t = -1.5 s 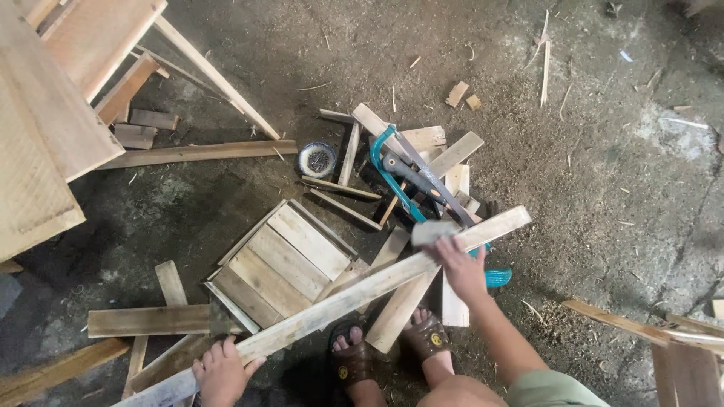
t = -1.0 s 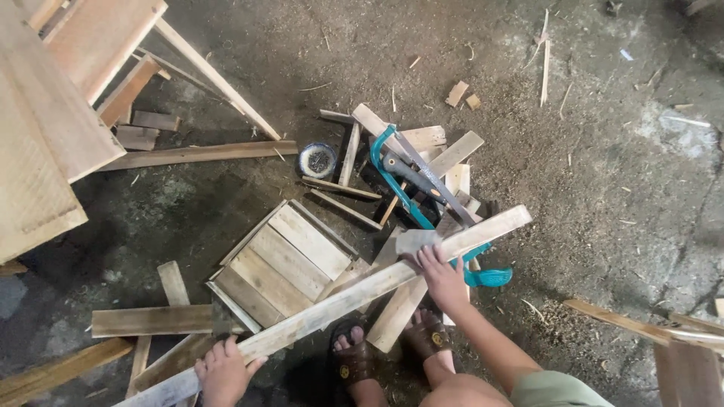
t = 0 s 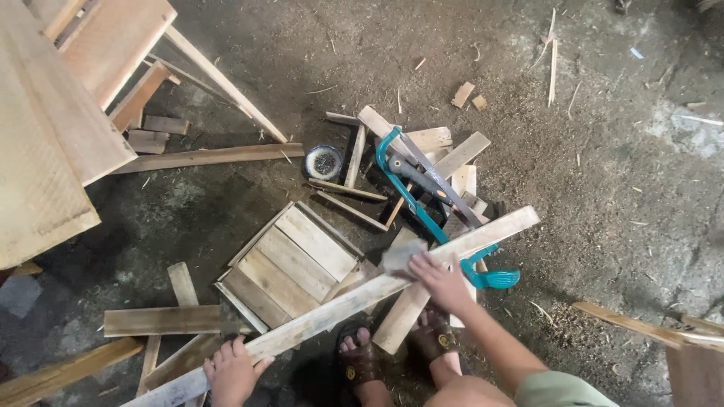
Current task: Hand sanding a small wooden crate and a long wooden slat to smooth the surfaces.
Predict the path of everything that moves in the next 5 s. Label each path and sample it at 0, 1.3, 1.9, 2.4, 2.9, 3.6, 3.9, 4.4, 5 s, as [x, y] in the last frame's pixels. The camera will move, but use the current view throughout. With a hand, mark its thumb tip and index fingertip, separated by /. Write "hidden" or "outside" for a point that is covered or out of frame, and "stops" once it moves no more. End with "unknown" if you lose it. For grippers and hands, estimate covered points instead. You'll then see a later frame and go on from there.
grey piece of sandpaper: [403, 257] [428, 241] [445, 226] [430, 237] [419, 245] [421, 244] [469, 221] [472, 223] [413, 249]
right hand: [422, 279]/[410, 262] [439, 267]/[431, 245] [441, 251]/[433, 236] [432, 269]/[432, 247] [425, 277]/[423, 254] [430, 271]/[424, 251] [455, 257]/[462, 234] [469, 240]/[454, 234] [428, 276]/[420, 255]

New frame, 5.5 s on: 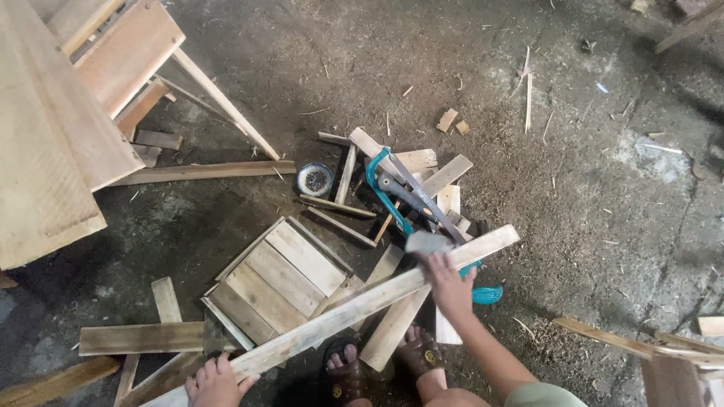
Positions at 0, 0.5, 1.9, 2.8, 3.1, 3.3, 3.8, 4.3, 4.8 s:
grey piece of sandpaper: [429, 243] [465, 234] [414, 255] [400, 261] [441, 240] [438, 245] [463, 235] [440, 259] [437, 259]
right hand: [422, 275]/[424, 256] [460, 265]/[463, 245] [416, 289]/[418, 265] [403, 287]/[394, 275] [434, 275]/[441, 251] [436, 278]/[440, 256] [454, 261]/[460, 245] [439, 288]/[441, 266] [436, 286]/[437, 265]

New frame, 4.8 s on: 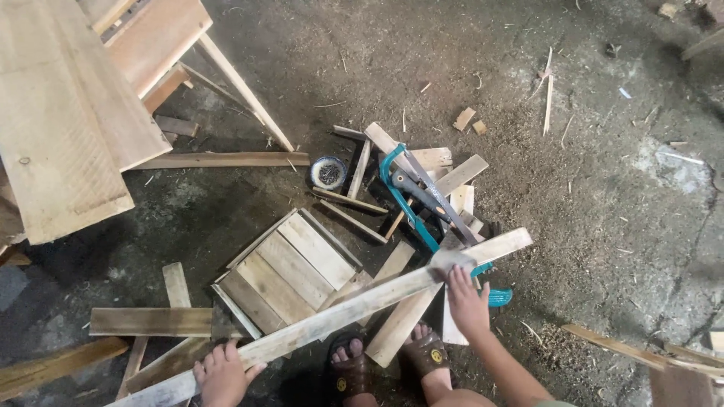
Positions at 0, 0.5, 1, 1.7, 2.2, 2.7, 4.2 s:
long pale wooden slat: [316, 324] [318, 326] [318, 326] [314, 328] [315, 328] [316, 330] [341, 328]
grey piece of sandpaper: [451, 262] [429, 263] [433, 260] [449, 254] [459, 248] [461, 243] [415, 290]
left hand: [264, 364]/[231, 342] [264, 364]/[233, 343] [264, 364]/[232, 344] [263, 365]/[231, 344] [264, 365]/[232, 343] [265, 367]/[232, 344] [261, 384]/[230, 359]
right hand: [449, 289]/[452, 268] [430, 290]/[432, 267] [428, 288]/[426, 266] [445, 284]/[443, 262] [447, 280]/[453, 258] [447, 279]/[457, 254] [434, 315]/[429, 286]

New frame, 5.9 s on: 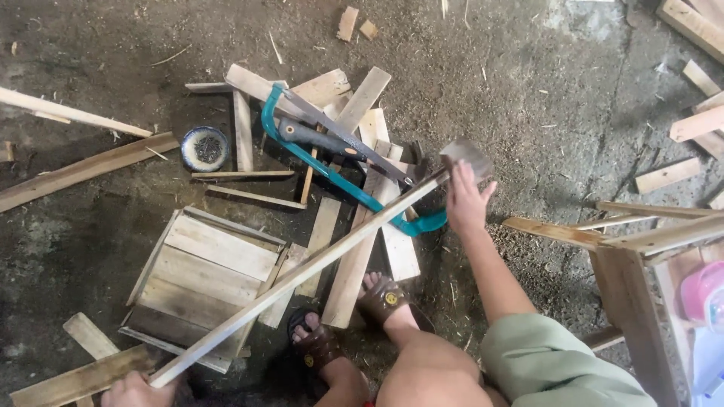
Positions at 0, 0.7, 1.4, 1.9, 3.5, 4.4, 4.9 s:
long pale wooden slat: [294, 279] [280, 282] [277, 282] [278, 281] [281, 298] stops
grey piece of sandpaper: [466, 159] [436, 166] [381, 192] [416, 170] [340, 255] [381, 198] [411, 164]
left hand: [181, 369]/[146, 386] [177, 371]/[164, 367] [175, 375]/[168, 365] [182, 371]/[170, 367] [178, 384]/[170, 371] [191, 388]/[176, 375] [194, 391]/[174, 375]
right hand: [451, 185]/[454, 162] [422, 193]/[425, 172] [377, 211]/[367, 207] [406, 199]/[403, 181] [356, 272]/[342, 262] [395, 226]/[383, 206] [395, 195]/[398, 180]

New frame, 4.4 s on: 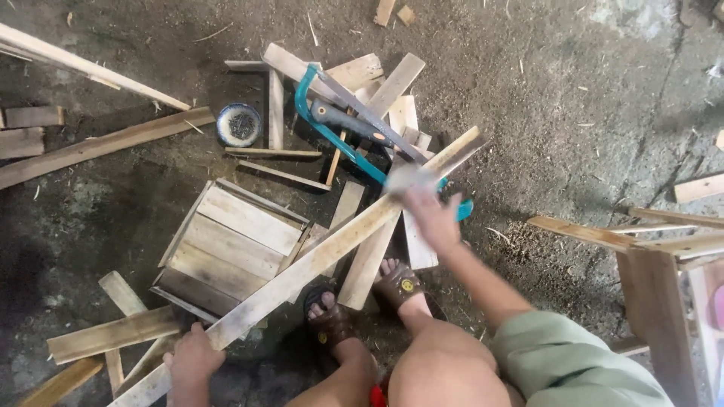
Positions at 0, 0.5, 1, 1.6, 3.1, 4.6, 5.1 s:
grey piece of sandpaper: [409, 181] [443, 148] [447, 155] [358, 206] [358, 205] [413, 172] [412, 182]
right hand: [422, 210]/[410, 190] [424, 179]/[428, 164] [441, 186]/[440, 165] [369, 239]/[370, 213] [360, 227]/[347, 216] [413, 197]/[405, 177] [417, 204]/[405, 185]

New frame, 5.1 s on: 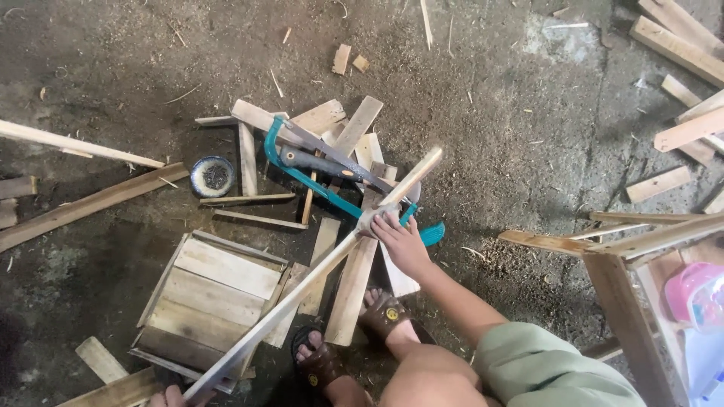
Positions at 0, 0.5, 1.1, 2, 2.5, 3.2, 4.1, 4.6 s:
grey piece of sandpaper: [378, 219] [408, 172] [414, 174] [334, 252] [341, 245] [411, 189] [401, 185] [395, 189]
right hand: [384, 240]/[371, 223] [404, 198]/[402, 179] [405, 198]/[405, 181] [344, 283]/[330, 263] [344, 269]/[328, 261] [408, 215]/[408, 200] [387, 207]/[394, 192] [388, 214]/[385, 197]

